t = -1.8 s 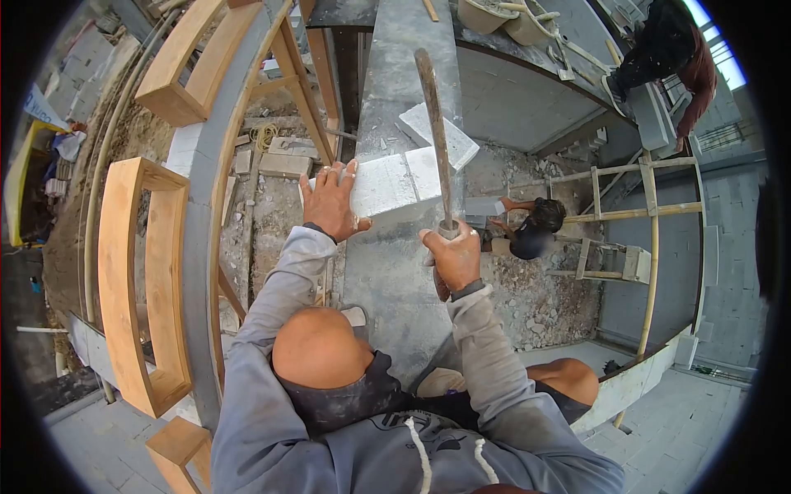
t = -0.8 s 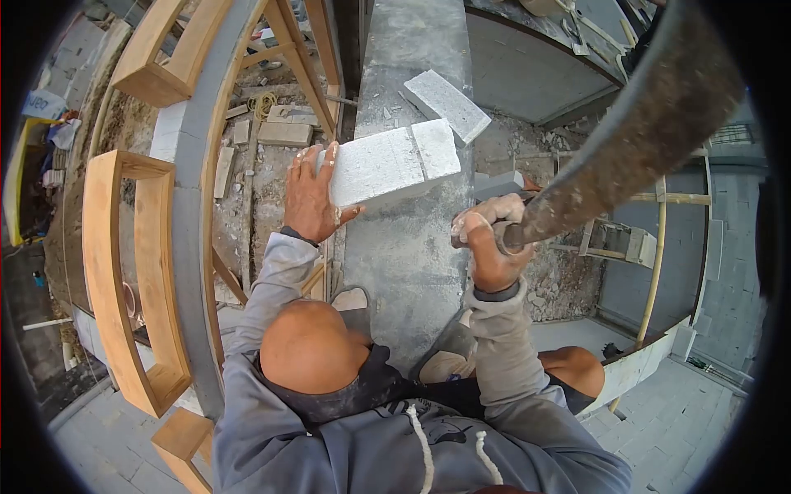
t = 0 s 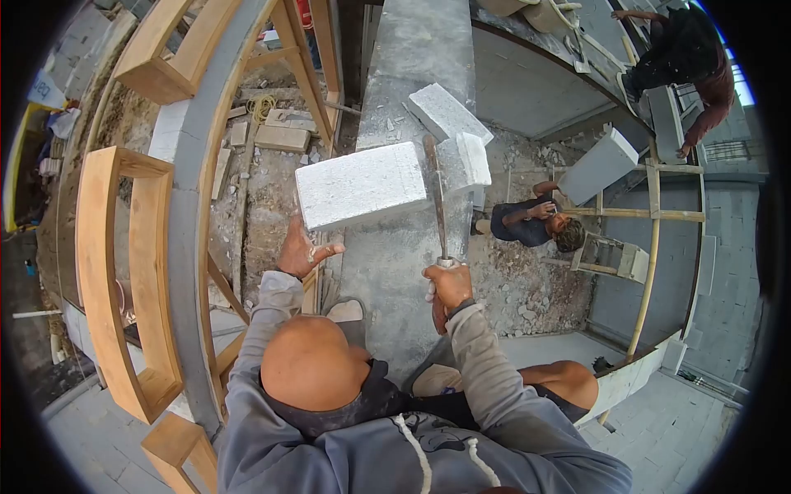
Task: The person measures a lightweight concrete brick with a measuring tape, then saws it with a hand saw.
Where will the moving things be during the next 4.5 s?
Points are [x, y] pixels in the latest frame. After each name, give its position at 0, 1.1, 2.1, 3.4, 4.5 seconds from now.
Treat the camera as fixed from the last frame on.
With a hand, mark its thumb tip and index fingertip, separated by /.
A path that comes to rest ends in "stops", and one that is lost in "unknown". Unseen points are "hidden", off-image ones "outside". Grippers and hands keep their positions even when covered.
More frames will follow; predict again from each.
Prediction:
rusty machete with wooden handle: [440, 220] [462, 139] [443, 137] [435, 204] [559, 198]
large squarish white concrete block: [361, 186] [361, 189] [374, 183] stops
left hand: [340, 243]/[302, 193] [346, 239]/[343, 228] [358, 195]/[332, 182] [343, 202]/[344, 197] [346, 203]/[344, 196]
right hand: [426, 266]/[431, 269] [449, 196]/[448, 176] [433, 189]/[432, 177] [423, 251]/[427, 254] [450, 243]/[456, 245]

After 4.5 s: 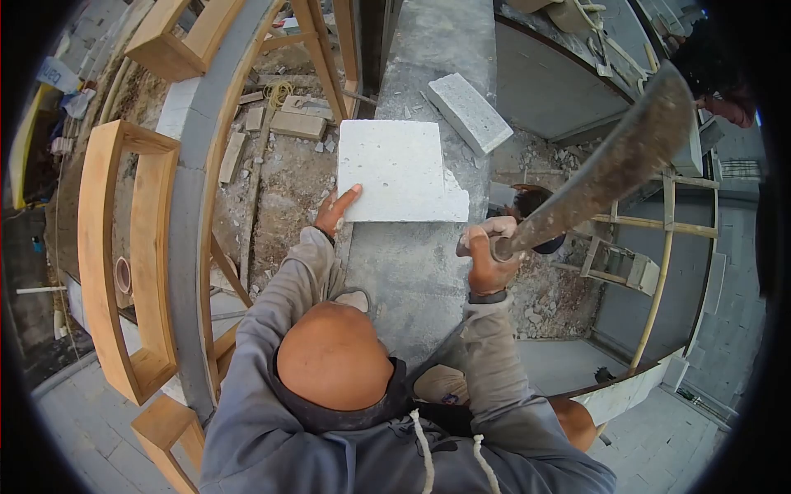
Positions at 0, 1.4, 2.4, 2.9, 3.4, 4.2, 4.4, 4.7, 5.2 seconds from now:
rusty machete with wooden handle: [581, 198] [446, 208] [513, 174] [485, 179] [498, 124] [464, 64] [475, 53] [449, 145] [410, 180]
large squarish white concrete block: [391, 172] [390, 173] [391, 174] [385, 174] [380, 175] [379, 178] [374, 182] [348, 201] [345, 206]
left hand: [357, 189]/[355, 183] [356, 189]/[353, 182] [357, 193]/[355, 187] [342, 188]/[344, 184] [339, 180]/[343, 181] [339, 181]/[343, 185] [331, 194]/[337, 196] [308, 216]/[319, 213] [306, 228]/[318, 219]
right hand: [464, 237]/[470, 240] [425, 256]/[429, 260] [471, 232]/[476, 241] [465, 248]/[468, 253] [492, 165]/[506, 171] [475, 90]/[485, 89] [479, 90]/[490, 96] [429, 214]/[440, 214] [415, 240]/[425, 250]

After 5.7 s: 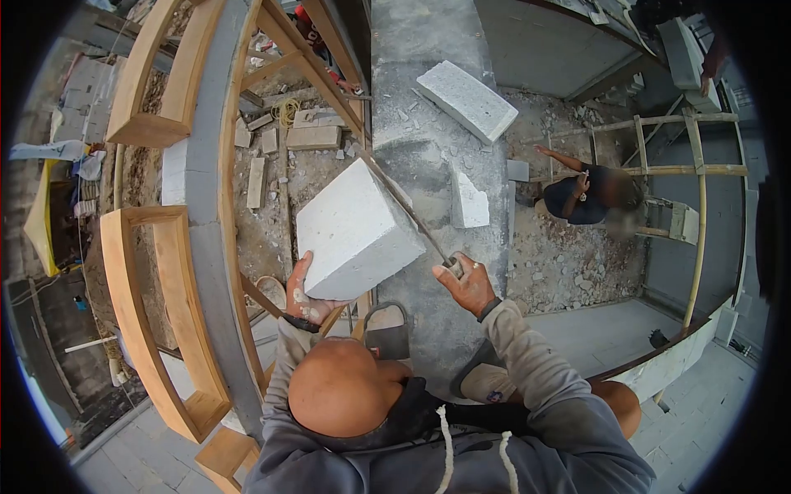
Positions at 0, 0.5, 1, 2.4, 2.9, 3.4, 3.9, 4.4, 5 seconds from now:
rusty machete with wooden handle: [410, 215] [399, 138] [383, 179] [395, 113] [391, 118] [390, 101] [396, 97] [394, 130] [418, 163]
large squarish white concrete block: [358, 231] [333, 217] [328, 214] [330, 214] [327, 215] [329, 215] [328, 213] [327, 214] [342, 223]
left hand: [304, 253]/[331, 246] [274, 230]/[310, 226] [275, 226]/[307, 223] [270, 222]/[304, 221] [270, 222]/[303, 221] [270, 221]/[303, 221] [270, 221]/[301, 220] [269, 222]/[299, 220] [291, 248]/[309, 242]
right hand: [434, 272]/[449, 272] [421, 243]/[436, 239] [421, 241]/[429, 236] [419, 232]/[429, 229] [420, 231]/[427, 226] [413, 225]/[425, 221] [407, 222]/[415, 212] [407, 224]/[415, 217] [420, 222]/[434, 219]

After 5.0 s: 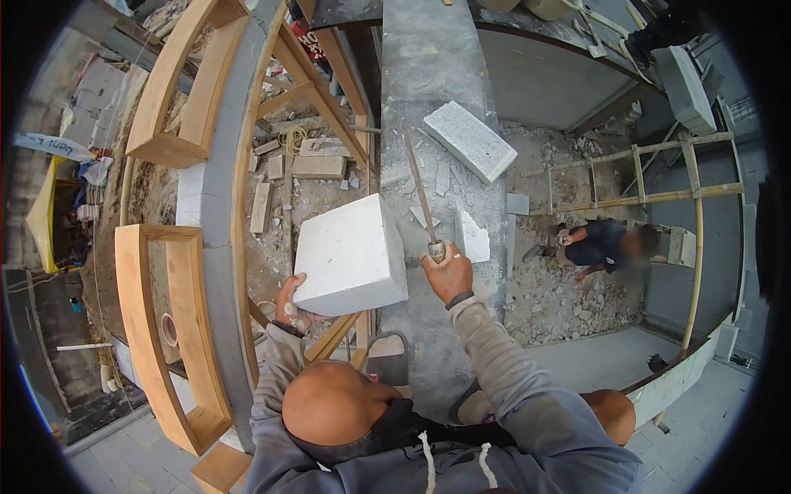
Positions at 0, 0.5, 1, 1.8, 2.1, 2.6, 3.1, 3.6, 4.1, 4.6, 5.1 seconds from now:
rusty machete with wooden handle: [423, 200] [430, 219] [430, 225] stops
large squarish white concrete block: [350, 256] [365, 274] [372, 275] [361, 271] [358, 269] [376, 275] stops
small jagged white concrete chunk: [473, 237] [473, 237] [473, 237] [473, 237] [473, 237] [473, 237] [473, 237] [473, 237] [470, 196] [417, 79] [423, 91]
tape measure with red strap: hidden hidden [613, 255] [613, 255] [606, 333] [515, 335] [517, 109] [474, 104] stops
left hand: [301, 277]/[318, 272] [333, 296]/[344, 290] [343, 306]/[345, 296] unknown
right hand: [424, 257]/[437, 254] [438, 276]/[445, 255] [601, 297]/[603, 293] [631, 360]/[613, 334] [642, 352]/[634, 328] [525, 350]/[523, 325] [509, 117]/[521, 99] [464, 111]/[478, 92] [476, 199]/[473, 161] [419, 103]/[419, 88] [437, 274]/[450, 258]

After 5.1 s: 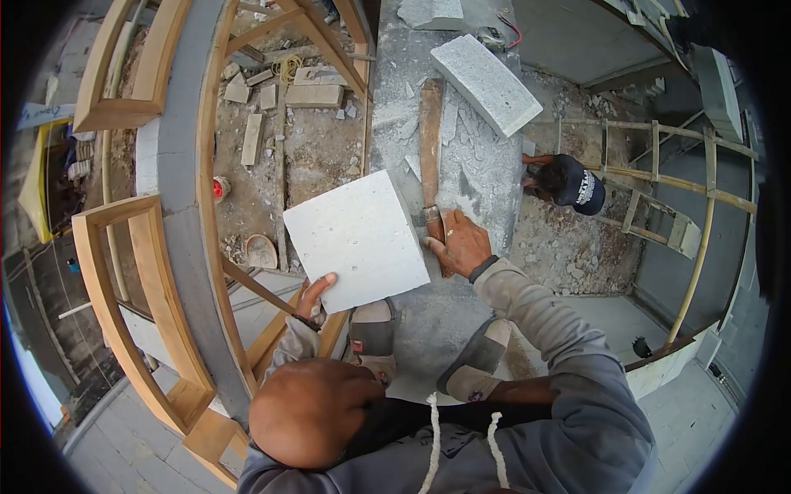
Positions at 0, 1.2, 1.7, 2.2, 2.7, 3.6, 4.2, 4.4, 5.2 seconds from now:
rusty machete with wooden handle: [430, 183] [385, 226] [418, 239] [386, 215] [395, 211] [461, 185] [459, 188] [471, 195] [471, 195]
large squarish white concrete block: [356, 241] [342, 263] [347, 262] [348, 262] [349, 259] [356, 259] [348, 252] [325, 233] [403, 244]
left hand: [327, 281]/[334, 270] [303, 295]/[323, 282] [302, 292]/[324, 281] [299, 293]/[321, 284] [299, 291]/[321, 282] [320, 306]/[329, 288] [303, 315]/[308, 285] [273, 309]/[283, 273] [375, 293]/[382, 280]
right hand: [432, 240]/[450, 222] [428, 265]/[433, 253] [428, 259]/[434, 246] [411, 254]/[414, 239] [426, 258]/[431, 245] [481, 243]/[491, 228] [425, 211]/[448, 176] [333, 222]/[376, 176] [434, 197]/[440, 180]

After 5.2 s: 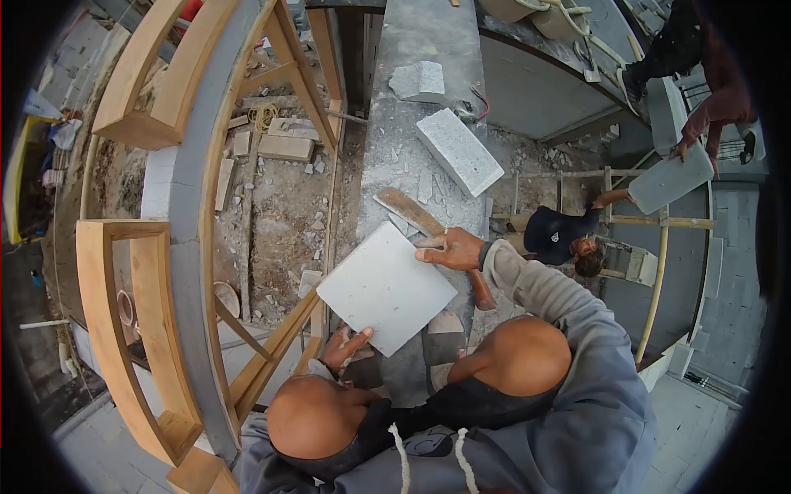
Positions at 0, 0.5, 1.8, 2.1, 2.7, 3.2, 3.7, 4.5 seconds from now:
tape measure with red strap: [465, 111] [462, 108] [236, 321] [203, 382] [204, 396] [178, 373] [177, 372] [257, 362]
left hand: [367, 328]/[370, 319] [286, 291]/[282, 286] [233, 297]/[242, 291] [219, 352]/[221, 353] [194, 364]/[202, 367] [158, 350]/[165, 351] [157, 347]/[163, 349] [260, 329]/[262, 328]
right hand: [420, 246]/[421, 233] [469, 121]/[462, 98] [227, 280]/[234, 275] [188, 152]/[198, 162] [154, 195]/[168, 209] [142, 174]/[154, 188] [143, 172]/[154, 186] [280, 172]/[286, 186]

